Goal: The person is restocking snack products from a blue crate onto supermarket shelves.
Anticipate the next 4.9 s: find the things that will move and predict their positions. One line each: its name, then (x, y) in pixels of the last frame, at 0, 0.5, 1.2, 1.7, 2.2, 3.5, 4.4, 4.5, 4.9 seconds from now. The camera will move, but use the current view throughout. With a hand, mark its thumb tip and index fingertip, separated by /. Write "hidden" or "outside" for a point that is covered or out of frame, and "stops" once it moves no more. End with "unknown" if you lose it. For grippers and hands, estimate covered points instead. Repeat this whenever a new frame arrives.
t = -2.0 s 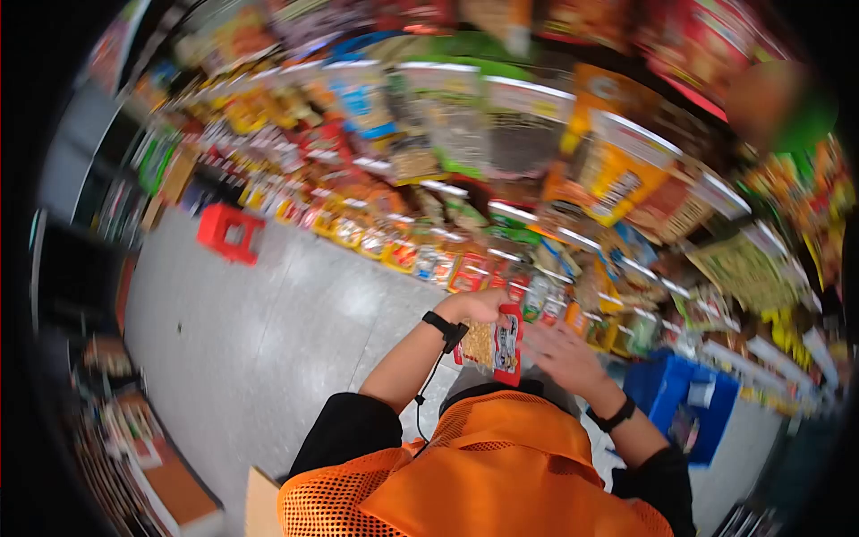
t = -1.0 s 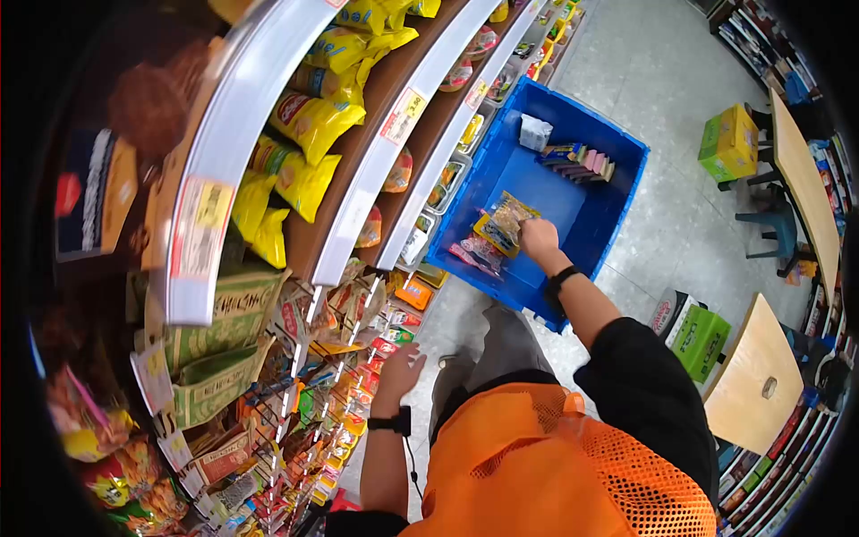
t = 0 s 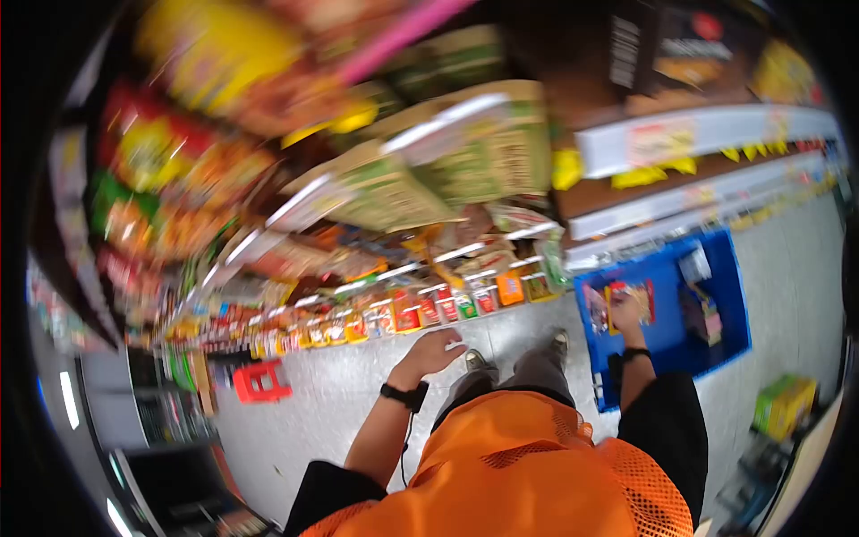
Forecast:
orange snack packet: hidden (334, 275) (339, 264) (348, 289) (383, 343) (634, 299) (644, 294) stops
left hand: (463, 345)/(456, 338) (361, 348)/(363, 344) (332, 269)/(332, 263) (325, 288)/(328, 285) (357, 331)/(361, 330) (523, 342)/(519, 334) (428, 314)/(432, 317) (402, 308)/(407, 305) (362, 294)/(365, 286)
right hand: (608, 299)/(610, 297) (438, 341)/(444, 330) (418, 364)/(425, 353) (418, 359)/(424, 347) (364, 364)/(352, 351) (647, 298)/(644, 304) (549, 319)/(562, 320) (517, 323)/(530, 318) (417, 305)/(422, 269)

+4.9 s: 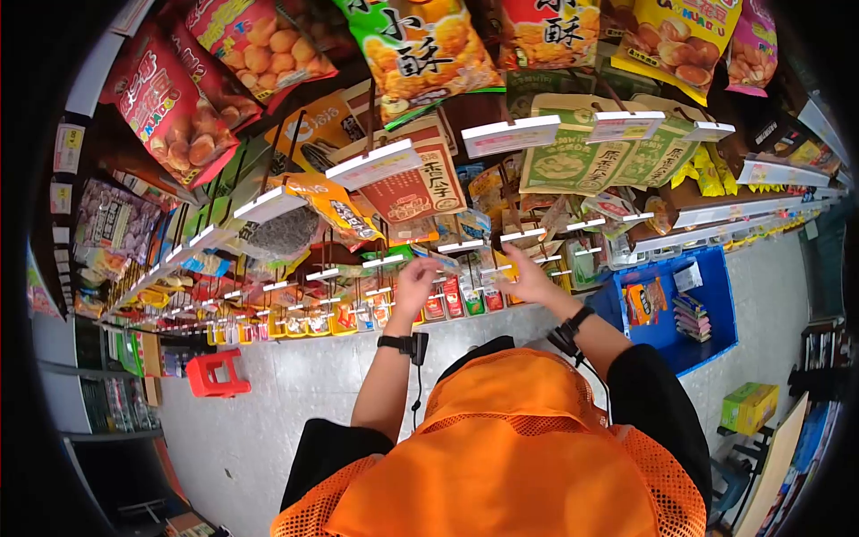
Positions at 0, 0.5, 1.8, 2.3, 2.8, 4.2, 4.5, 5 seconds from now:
blue-edged peanut packet: (470, 215) (468, 233) (575, 344) (671, 301) (635, 302) stops
white and orange snack packet: (540, 219) hidden hidden hidden hidden (558, 237) (559, 250) (558, 319)
left hand: (431, 265)/(435, 257) (423, 289)/(425, 279) (595, 313)/(598, 306) (595, 321)/(591, 315) (576, 344)/(569, 335) (549, 219)/(547, 220) (552, 227)/(553, 223) (574, 296)/(577, 299)
right hand: (497, 281)/(504, 244) (488, 226)/(488, 227) (623, 361)/(621, 351) (685, 312)/(689, 304) (638, 298)/(638, 296) (591, 355)/(591, 349) (595, 354)/(597, 348) (620, 345)/(628, 315)

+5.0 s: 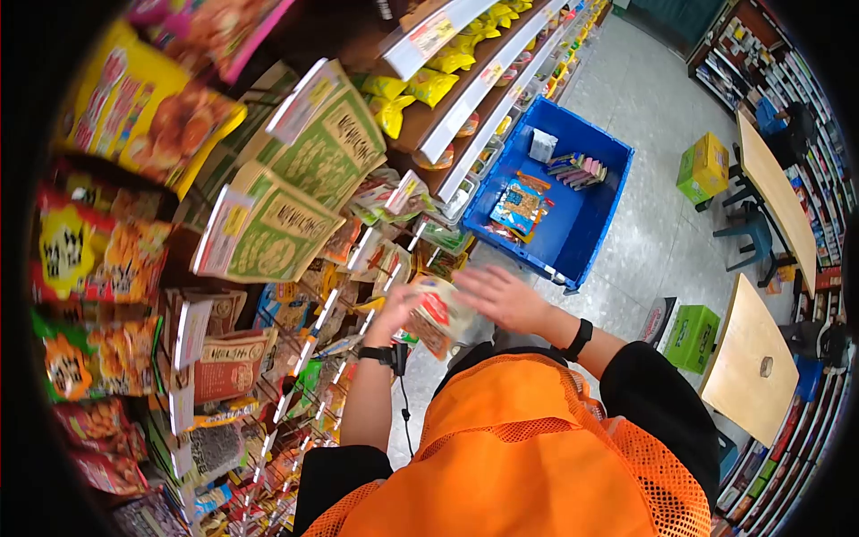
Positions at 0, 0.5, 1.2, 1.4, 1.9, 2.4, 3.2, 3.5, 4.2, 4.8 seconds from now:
white and orange snack packet: (438, 315) (527, 233) (519, 198) (516, 199) (516, 204) (516, 204) (516, 204) (516, 204) hidden hidden
white and green snack packet: (391, 196) (391, 196) (391, 196) (391, 196) (391, 196) (402, 213) (540, 215) (544, 182) (508, 198) (514, 211)
left hand: (425, 293)/(431, 290) (477, 230)/(475, 227) (481, 287)/(476, 286) (468, 287)/(465, 286) (395, 225)/(354, 220) (388, 222)/(387, 222) (499, 207)/(494, 197) (482, 267)/(480, 267) (458, 308)/(454, 306) (428, 425)/(424, 419)
right hand: (486, 301)/(460, 280) (554, 228)/(557, 225) (513, 208)/(514, 212) (503, 220)/(505, 220) (523, 212)/(520, 210) (530, 216)/(526, 215) (562, 209)/(563, 206) (545, 186)/(545, 187) (513, 217)/(507, 214) (469, 329)/(465, 323)

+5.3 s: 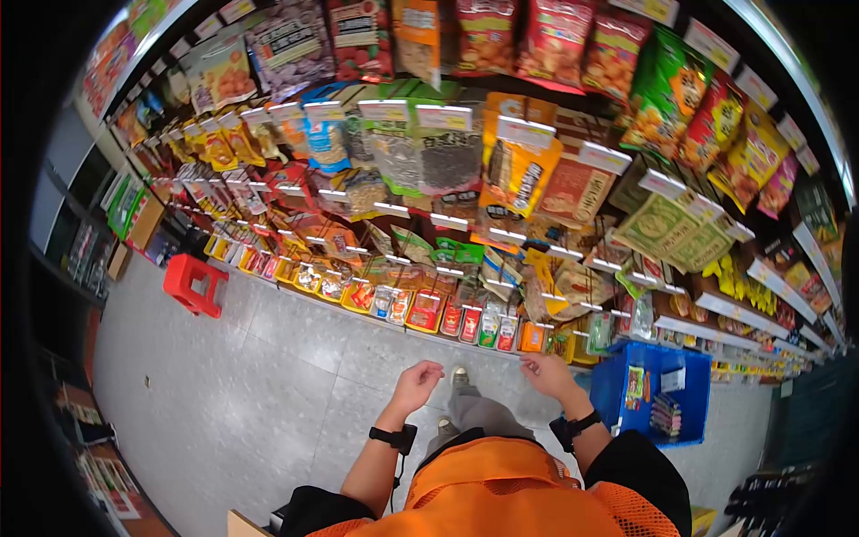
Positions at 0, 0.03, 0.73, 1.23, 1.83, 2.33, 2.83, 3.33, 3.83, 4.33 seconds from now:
blue seed kernel pouch: (326, 137) (326, 137) (326, 137) (326, 137) (320, 154) (325, 204) (508, 316) (668, 412) (616, 413) (615, 411)
left hand: (439, 372)/(441, 367) (436, 370)/(439, 366) (342, 250)/(345, 247) (302, 166)/(294, 151) (304, 171)/(306, 160) (313, 221)/(324, 206) (474, 303)/(491, 293) (581, 375)/(583, 371) (579, 362)/(576, 358) (585, 359)/(583, 353)
right hand: (523, 365)/(523, 357) (518, 360)/(519, 352) (455, 247)/(452, 242) (347, 176)/(359, 147) (334, 166)/(340, 156) (341, 223)/(344, 200) (526, 337)/(521, 330) (665, 411)/(663, 419) (621, 420)/(618, 419) (627, 423)/(627, 421)

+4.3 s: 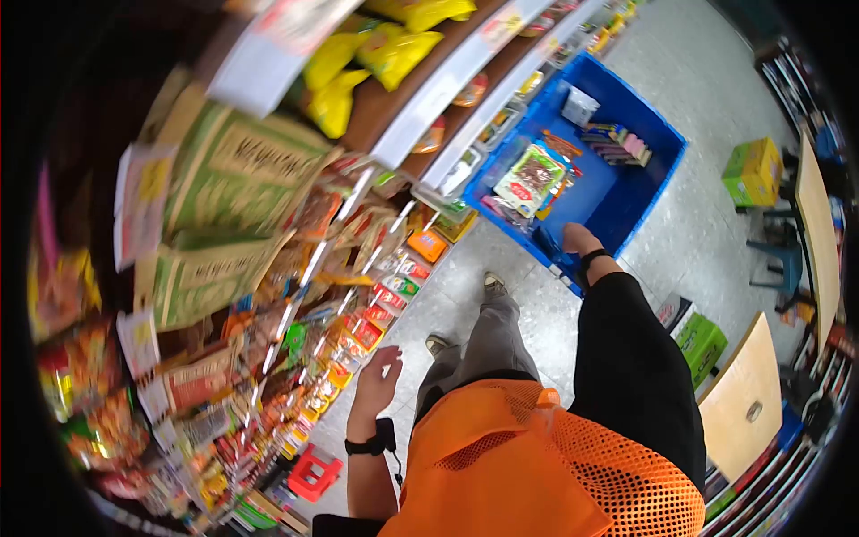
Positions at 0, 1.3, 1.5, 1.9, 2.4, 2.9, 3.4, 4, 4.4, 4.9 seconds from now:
green sunflower seed bag: hidden (193, 420) (196, 421) (196, 437) (200, 440) (228, 447) (280, 470) (557, 262) (582, 212) (569, 227)
left hand: (401, 352)/(399, 339) (206, 425)/(198, 416) (207, 422)/(203, 414) (198, 441)/(200, 436) (192, 448)/(194, 442) (208, 439)/(214, 436) (268, 432)/(271, 417) (376, 379)/(366, 361) (430, 372)/(421, 358) (427, 374)/(417, 362)
right hand: (572, 240)/(573, 232) (227, 454)/(200, 441) (222, 450)/(190, 427) (212, 444)/(186, 419) (208, 435)/(198, 420) (212, 446)/(209, 443) (290, 482)/(288, 477) (579, 282)/(583, 279) (595, 219)/(595, 221) (581, 237)/(579, 237)

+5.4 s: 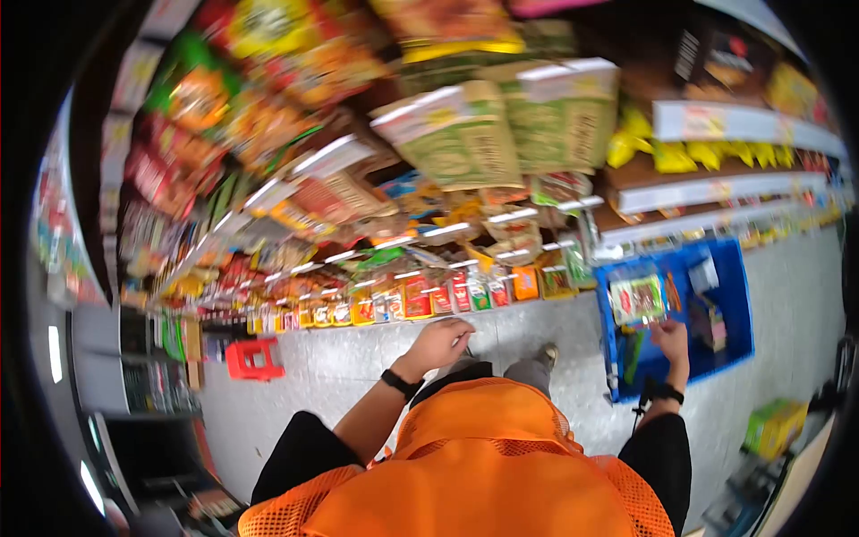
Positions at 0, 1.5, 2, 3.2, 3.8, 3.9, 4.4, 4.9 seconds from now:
black melon seed bag: hidden (243, 267) (250, 264) (675, 341) (645, 339) (646, 338) (646, 340) hidden
left hand: (468, 333)/(470, 328) (235, 262)/(242, 250) (242, 258)/(246, 251) (534, 329)/(540, 316) (512, 340)/(512, 323) (508, 342)/(509, 325) (489, 341)/(490, 324) (414, 310)/(413, 302)
right hand: (652, 321)/(653, 329) (254, 282)/(240, 249) (267, 299)/(240, 274) (680, 342)/(679, 345) (656, 341)/(652, 343) (657, 338)/(653, 341) (647, 350)/(647, 350) (619, 322)/(624, 326)

